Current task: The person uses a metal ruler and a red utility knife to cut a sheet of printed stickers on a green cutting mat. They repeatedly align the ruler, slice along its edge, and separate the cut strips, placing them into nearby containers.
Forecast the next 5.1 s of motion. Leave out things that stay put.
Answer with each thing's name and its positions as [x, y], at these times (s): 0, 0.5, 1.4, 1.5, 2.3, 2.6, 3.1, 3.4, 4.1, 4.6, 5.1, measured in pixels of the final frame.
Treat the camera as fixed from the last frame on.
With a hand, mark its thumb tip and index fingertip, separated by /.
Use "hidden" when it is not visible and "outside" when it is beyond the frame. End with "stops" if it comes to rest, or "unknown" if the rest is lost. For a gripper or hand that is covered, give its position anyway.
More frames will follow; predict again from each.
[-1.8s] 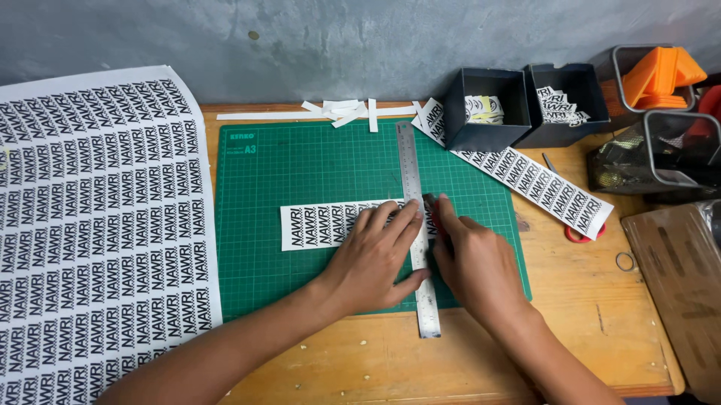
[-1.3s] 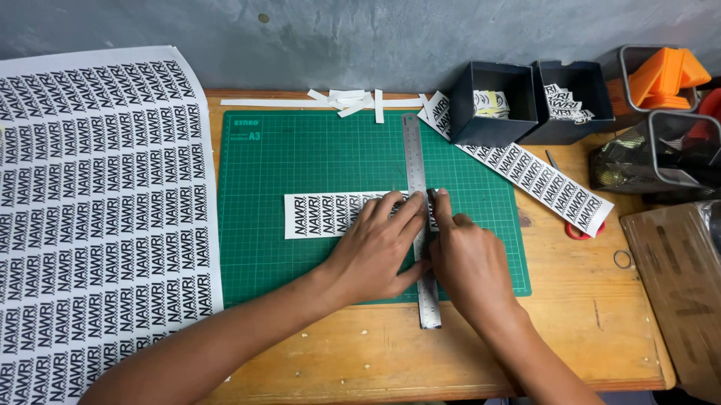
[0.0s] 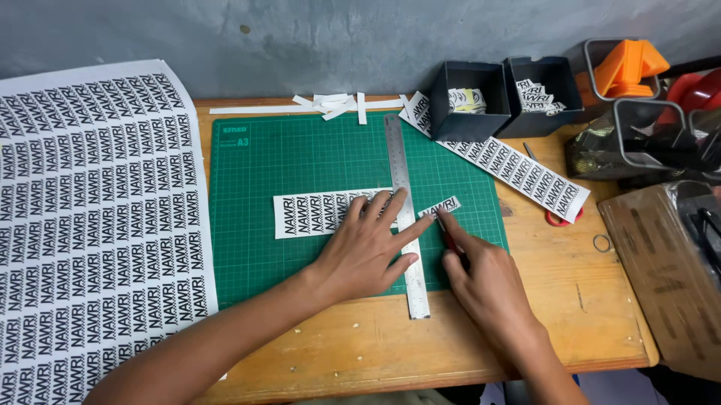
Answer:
red utility knife: [451, 242] [479, 216] [524, 167] [502, 183] [444, 194] [435, 196] [435, 198] [436, 198] [436, 197] [435, 195] [442, 194]
single NAWRI sticker: [439, 209] [468, 177] [549, 86] [549, 86] hidden hidden hidden hidden hidden hidden hidden
left hand: [417, 256]/[433, 214] [424, 241]/[463, 187] [470, 189]/[502, 132] [439, 201]/[467, 148] [418, 229]/[409, 179] [416, 239]/[406, 186] [417, 235]/[405, 183] [418, 241]/[405, 184] [419, 248]/[407, 185] [418, 247]/[407, 184] [420, 247]/[408, 195]
right hand: [453, 254]/[440, 206] [476, 226]/[464, 181] [521, 184]/[524, 132] [500, 200]/[502, 148] [440, 210]/[443, 166] [426, 216]/[437, 167] [425, 215]/[435, 167] [424, 214]/[434, 167] [428, 214]/[435, 167] [428, 213]/[435, 168] [434, 208]/[442, 168]

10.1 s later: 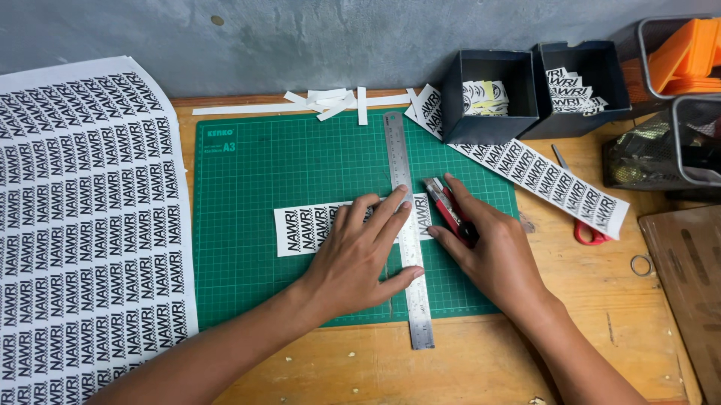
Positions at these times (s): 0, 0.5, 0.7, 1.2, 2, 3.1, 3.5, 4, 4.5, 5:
red utility knife: [448, 209] [449, 209] [448, 210] [449, 210] [447, 209] [460, 199] [459, 200] [455, 203] [436, 224] [426, 224]
right hand: [435, 233]/[448, 178] [436, 233]/[448, 178] [436, 232]/[448, 177] [435, 232]/[448, 179] [435, 232]/[447, 178] [456, 227]/[461, 183] [455, 216]/[461, 176] [438, 225]/[456, 174] [437, 244]/[436, 197] [439, 247]/[428, 199]

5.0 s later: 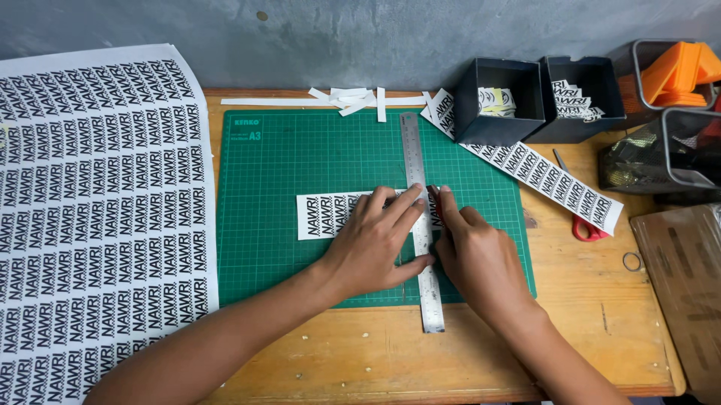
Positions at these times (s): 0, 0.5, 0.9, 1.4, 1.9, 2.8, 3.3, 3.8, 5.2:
metal ruler: [420, 222] [422, 222] [421, 221] [421, 219] [420, 219] [420, 222] [420, 222] [420, 222] [403, 229]
red utility knife: [439, 216] [440, 214] [438, 233] [449, 260] [457, 250] [581, 144] [580, 149] [598, 138] [460, 210]
single NAWRI sticker: hidden hidden [437, 207] [437, 207] [442, 207] [582, 88] [580, 95] [577, 88] hidden
left hand: [429, 260]/[421, 205] [427, 261]/[421, 206] [431, 257]/[422, 207] [434, 259]/[421, 208] [432, 255]/[438, 212] [520, 171]/[568, 105] [507, 176]/[555, 107] [533, 158]/[575, 92] [414, 248]/[405, 201]
right hand: [451, 237]/[443, 192] [447, 232]/[441, 189] [445, 259]/[442, 209] [452, 287]/[451, 233] [463, 264]/[444, 215] [578, 152]/[575, 103] [582, 160]/[577, 116] [600, 149]/[591, 116] [452, 226]/[455, 180]

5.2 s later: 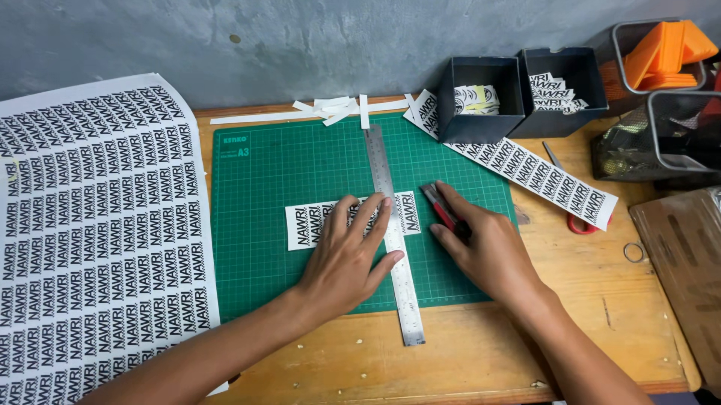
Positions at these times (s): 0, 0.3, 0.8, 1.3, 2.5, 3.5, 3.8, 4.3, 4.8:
metal ruler: [392, 233] [398, 231] [398, 224] stops
left hand: [399, 252]/[389, 206] [404, 251]/[396, 204] [406, 251]/[397, 197] [409, 255]/[398, 190] [409, 261]/[396, 198] stops

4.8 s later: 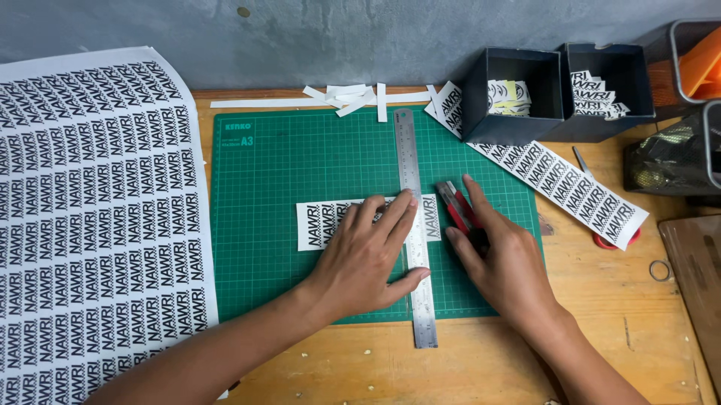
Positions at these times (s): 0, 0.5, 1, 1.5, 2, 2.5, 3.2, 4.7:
red utility knife: [458, 211] [441, 226] [430, 224] [436, 264] [477, 301] [481, 295] [495, 268] [572, 195]
single NAWRI sticker: hidden hidden hidden [429, 217] [452, 260] [450, 249] [456, 228] [619, 84]
left hand: [425, 270]/[415, 205] [422, 272]/[415, 211] [427, 275]/[410, 219] [423, 270]/[414, 218] [429, 272]/[431, 233] [423, 265]/[452, 250] [431, 260]/[455, 223] [488, 205]/[527, 147]
right hand: [454, 236]/[466, 181] [442, 248]/[443, 202] [444, 245]/[436, 197] [449, 298]/[444, 240] [470, 324]/[479, 262] [484, 312]/[464, 253] [499, 287]/[480, 223] [567, 215]/[559, 153]

